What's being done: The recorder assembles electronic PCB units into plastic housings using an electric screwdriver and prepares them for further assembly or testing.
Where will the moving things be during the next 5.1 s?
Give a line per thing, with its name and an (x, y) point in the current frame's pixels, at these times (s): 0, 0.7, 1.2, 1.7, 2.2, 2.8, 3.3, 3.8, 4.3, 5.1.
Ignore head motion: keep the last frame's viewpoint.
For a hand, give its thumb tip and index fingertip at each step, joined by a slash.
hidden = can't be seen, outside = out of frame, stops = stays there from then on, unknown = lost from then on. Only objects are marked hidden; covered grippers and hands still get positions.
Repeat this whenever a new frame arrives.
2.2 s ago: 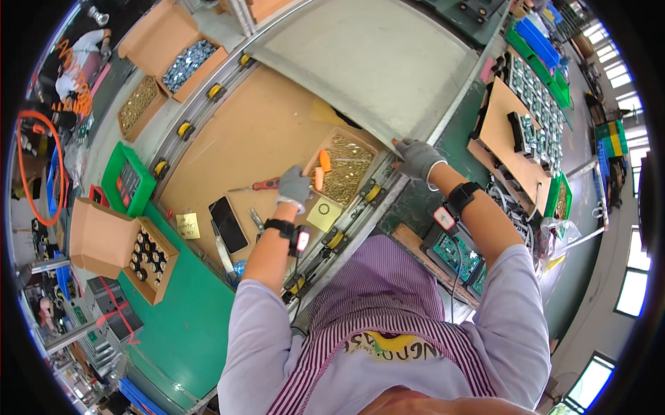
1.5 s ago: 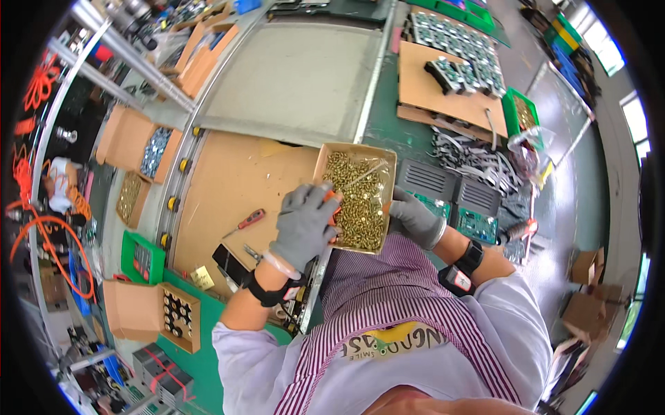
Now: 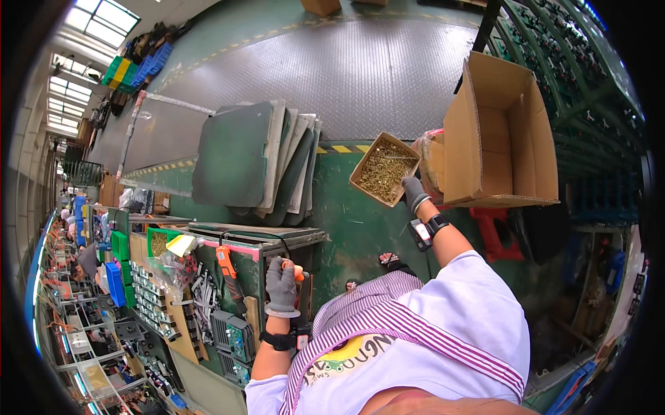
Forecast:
cardboard box of brass screws: (384, 169) (398, 164) (393, 170) (393, 163) (382, 173) (279, 350) outside hidden hidden outside
small orange tools: (295, 272) (305, 271) (306, 276) (307, 277) (302, 294) hidden hidden hidden hidden hidden
left hand: (290, 262)/(292, 265) (300, 263)/(302, 266) (300, 267)/(302, 272) (298, 268)/(303, 272) (289, 279)/(302, 289) (282, 396)/(286, 383) outside unknown
right hand: (399, 179)/(396, 178) (419, 168)/(416, 167) (409, 175)/(406, 176) (412, 168)/(412, 170) (399, 178)/(395, 174) (269, 347)/(255, 342) outside unknown

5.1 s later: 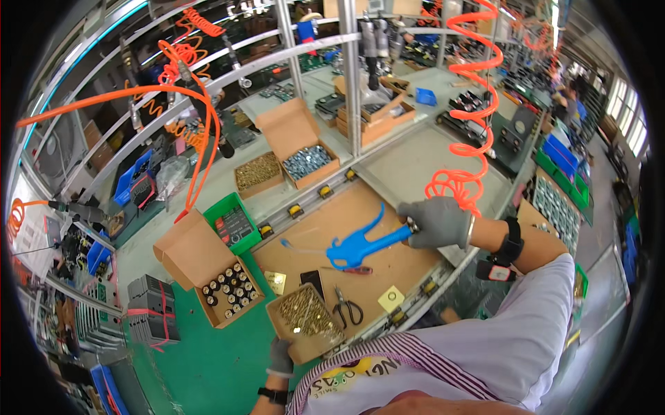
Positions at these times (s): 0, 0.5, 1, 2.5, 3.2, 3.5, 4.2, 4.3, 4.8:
cardboard box of brass screws: (306, 323) (391, 325) (405, 335) (423, 363) (423, 363) (422, 359) (430, 359) (427, 357) (422, 354)
blue air blow gun with orange coiled hose: (361, 246) (420, 387) (430, 390) outside outside outside outside stops
left hand: (287, 341)/(290, 331) (363, 337)/(365, 328) (377, 340)/(381, 338) (400, 372)/(406, 360) (402, 370)/(406, 364) (399, 368)/(404, 357) (407, 371)/(413, 358) (405, 370)/(411, 357) (398, 364)/(402, 354)
right hand: (412, 238)/(406, 216) (460, 394)/(465, 379) (464, 398)/(456, 377) outside/(483, 414) outside/(487, 412) outside/(487, 412) outside/(480, 410) stops

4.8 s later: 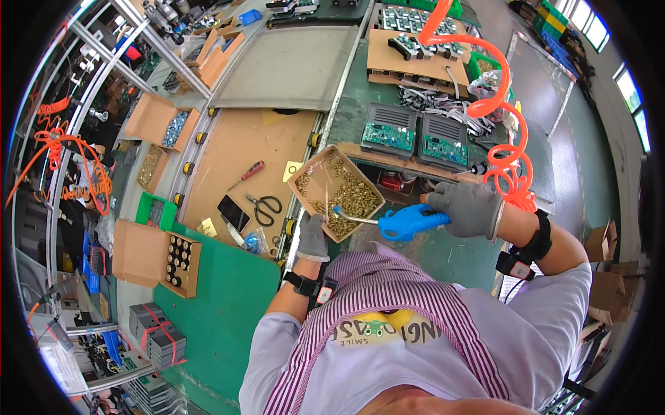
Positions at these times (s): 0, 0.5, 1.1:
cardboard box of brass screws: (336, 193) (328, 195) (319, 195)

